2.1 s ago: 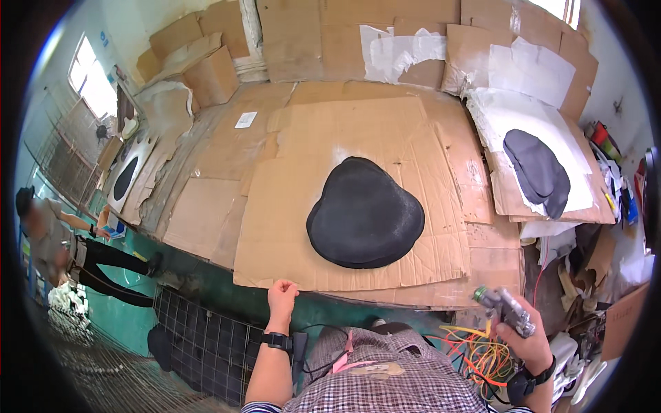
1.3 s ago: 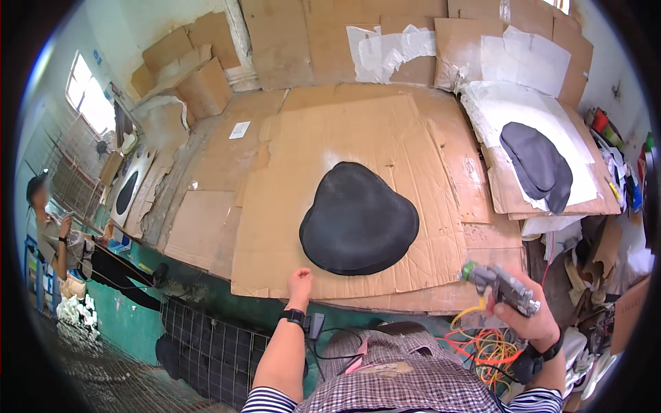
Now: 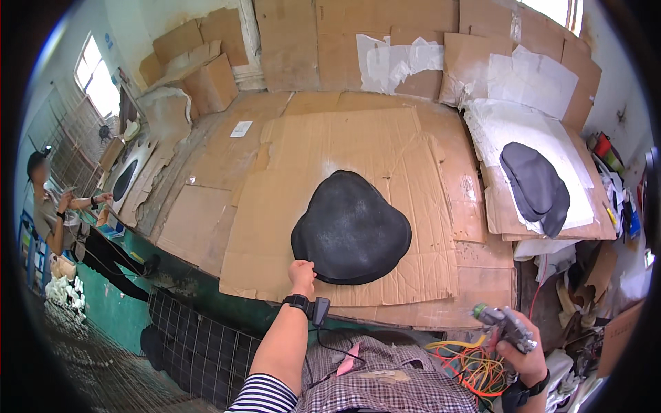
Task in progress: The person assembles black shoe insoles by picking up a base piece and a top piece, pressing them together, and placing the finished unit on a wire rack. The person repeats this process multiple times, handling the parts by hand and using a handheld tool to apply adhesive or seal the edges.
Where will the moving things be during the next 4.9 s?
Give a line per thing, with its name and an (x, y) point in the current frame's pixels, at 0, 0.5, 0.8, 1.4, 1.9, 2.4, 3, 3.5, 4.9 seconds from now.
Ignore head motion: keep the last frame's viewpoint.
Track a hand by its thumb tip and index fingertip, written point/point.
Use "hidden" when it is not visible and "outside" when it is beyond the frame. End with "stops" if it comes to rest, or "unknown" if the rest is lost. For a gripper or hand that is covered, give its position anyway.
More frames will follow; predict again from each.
metal spray gun with green nozzle: (508, 325) (511, 302) (511, 314) (519, 310) (470, 322) (509, 318) (504, 303) (499, 312) (437, 327)
black saddle-shaped fabric piece: (350, 229) (350, 229) (348, 217) (227, 277) (219, 276) (222, 287) (232, 282) (234, 284) (223, 317)
left hand: (313, 263)/(309, 262) (315, 263)/(310, 261) (323, 232)/(316, 219) (182, 261)/(188, 251) (184, 276)/(181, 270) (188, 276)/(184, 270) (189, 279)/(185, 272) (196, 277)/(191, 268) (199, 346)/(188, 339)
right hand: (497, 345)/(500, 313) (501, 322)/(502, 295) (504, 336)/(505, 303) (510, 330)/(513, 295) (461, 346)/(462, 309) (497, 336)/(505, 303) (491, 329)/(495, 288) (488, 335)/(489, 299) (433, 351)/(430, 321)

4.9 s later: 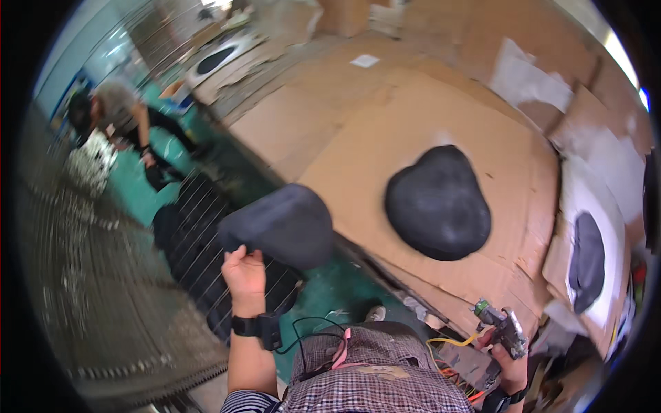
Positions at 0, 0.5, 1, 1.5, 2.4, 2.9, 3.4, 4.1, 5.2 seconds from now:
metal spray gun with green nozzle: (504, 327) (337, 339) (309, 343) (321, 341) (480, 334) (444, 316) (387, 334) (367, 341) (530, 359)
black saddle-shaped fabric piece: (283, 227) (241, 286) (219, 313) (225, 329) stops
black saddle-shaped fabric piece: (438, 203) (438, 203) (438, 203) (438, 203) (439, 203) (345, 241) (240, 282) (261, 283) (261, 283)
left hand: (242, 248)/(232, 235) (221, 292)/(214, 287) (220, 327)/(212, 324) (248, 354)/(254, 351) (392, 210)/(391, 205) (301, 262)/(305, 251) (237, 294)/(234, 288) (284, 330)/(280, 331) (322, 270)/(320, 262)
right hand: (494, 348)/(496, 320) (331, 358)/(335, 333) (302, 358)/(309, 337) (317, 358)/(317, 336) (469, 347)/(478, 325) (439, 331)/(442, 310) (384, 351)/(382, 329) (364, 355)/(365, 335) (516, 372)/(527, 345)

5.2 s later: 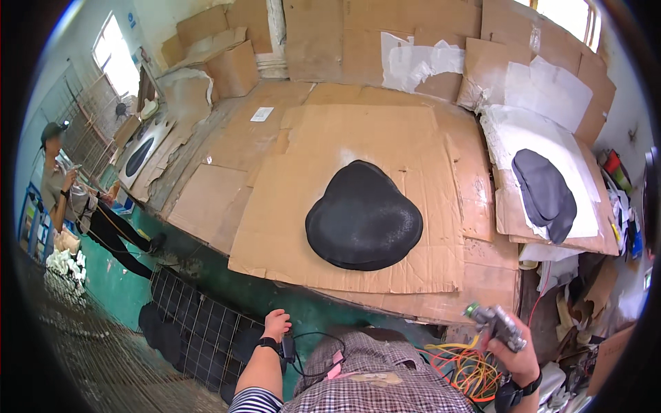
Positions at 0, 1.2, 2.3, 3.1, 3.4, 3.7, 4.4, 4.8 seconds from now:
metal spray gun with green nozzle: (500, 325) (499, 280) (501, 319) (511, 311) (522, 319) (520, 306) (501, 321) (497, 346)
black saddle-shaped fabric piece: (364, 218) (364, 218) (364, 218) (364, 218) (364, 218) (367, 216) (254, 196) (225, 239)
left hand: (288, 316)/(284, 310) (306, 275)/(305, 272) (319, 251)/(313, 242) (319, 244)/(320, 245) (321, 239)/(320, 237) (329, 242)/(326, 237) (215, 195)/(216, 189) (194, 233)/(193, 226)
right hand: (488, 343)/(491, 313) (484, 296)/(488, 273) (490, 338)/(493, 307) (501, 331)/(502, 302) (513, 337)/(515, 310) (511, 325)/(514, 299) (491, 341)/(496, 307) (486, 368)/(490, 332)

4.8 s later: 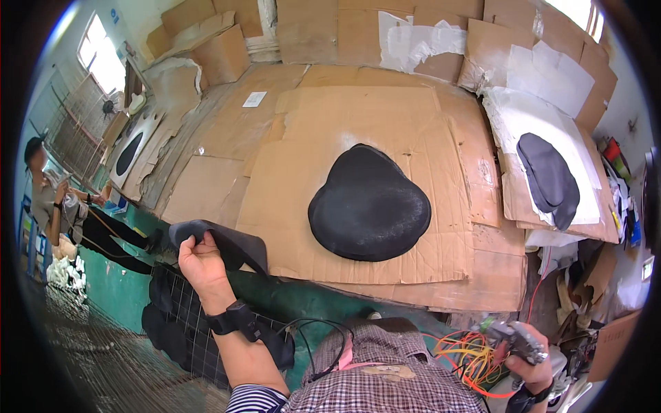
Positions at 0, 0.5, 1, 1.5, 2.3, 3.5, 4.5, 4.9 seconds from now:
metal spray gun with green nozzle: (516, 340) (512, 296) (501, 333) (526, 295) (530, 310) (336, 326) (274, 345) (308, 344)
black saddle-shaped fabric piece: (224, 244) (240, 240) (247, 243) (248, 247) (250, 237) (227, 341) (213, 365) (213, 365)
left hand: (189, 237)/(188, 229) (203, 240)/(198, 228) (210, 237)/(208, 228) (213, 246)/(206, 234) (216, 241)/(205, 225) (207, 359)/(198, 357) (231, 383)/(232, 384) (277, 380)/(276, 380)
right hand: (507, 363)/(508, 326) (501, 313)/(505, 284) (489, 354)/(492, 319) (516, 313)/(518, 277) (522, 330)/(522, 299) (342, 342)/(332, 325) (269, 359)/(281, 337) (305, 355)/(316, 337)

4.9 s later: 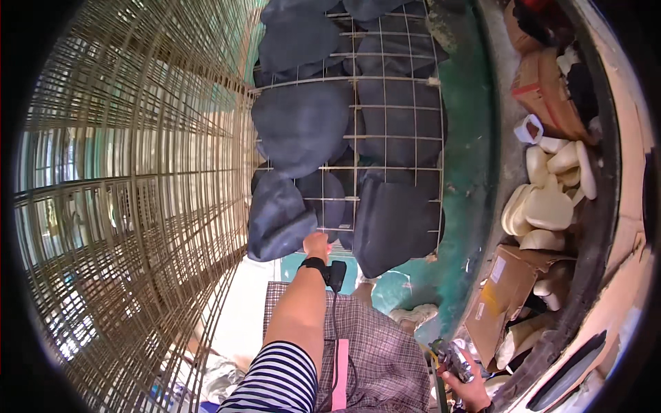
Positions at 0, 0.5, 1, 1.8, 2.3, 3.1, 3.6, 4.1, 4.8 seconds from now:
metal spray gun with green nozzle: (452, 360) (436, 350) (436, 350) (435, 334) (432, 301) (421, 248) (440, 254) (503, 407) outside
black saddle-shaped fabric piece: (277, 217) (277, 217) (278, 218) (292, 223) (307, 223) stops
black saddle-shaped fabric piece: (396, 225) (396, 225) (396, 225) (396, 225) (396, 225) (384, 221) (386, 214) (420, 234) (420, 234)
left hand: (325, 238)/(322, 233) (312, 225)/(303, 222) (319, 228)/(309, 228) (327, 245)/(322, 232) (353, 199)/(355, 186) (359, 201)/(353, 186) (347, 204)/(341, 191) (438, 279)/(439, 268) (564, 349)/(568, 345)
right hand: (443, 376)/(459, 361) (430, 364)/(437, 345) (429, 364)/(436, 346) (428, 347)/(437, 328) (426, 310)/(433, 292) (422, 249)/(415, 248) (440, 258)/(436, 252) outside/(501, 397) outside

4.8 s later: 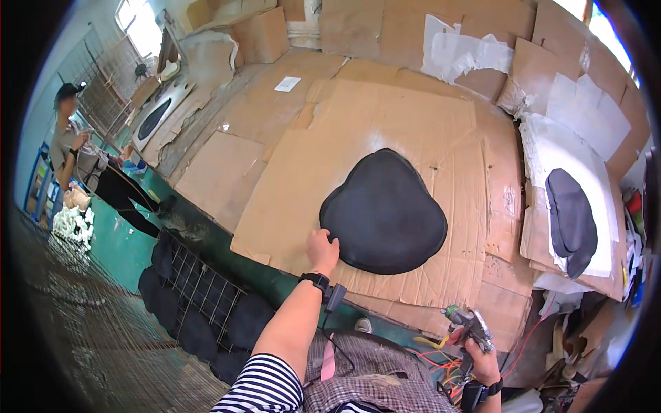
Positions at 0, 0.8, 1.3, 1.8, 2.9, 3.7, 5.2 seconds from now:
metal spray gun with green nozzle: (472, 326) (397, 302) (310, 325) (307, 318) (458, 319) (482, 355) (505, 350)
black saddle-shaped fabric piece: (383, 214) (229, 267) (210, 316) (194, 286) (212, 295) stops
left hand: (333, 237)/(328, 234) (203, 287)/(208, 275) (201, 322)/(201, 314) (195, 305)/(193, 303) (201, 271)/(211, 279) (269, 259)/(268, 256) (317, 252)/(317, 249)
right hand: (467, 341)/(465, 325) (399, 314)/(393, 307) (311, 335)/(310, 325) (303, 327)/(312, 323) (445, 338)/(456, 307) (465, 375)/(476, 340) (490, 373)/(501, 330)

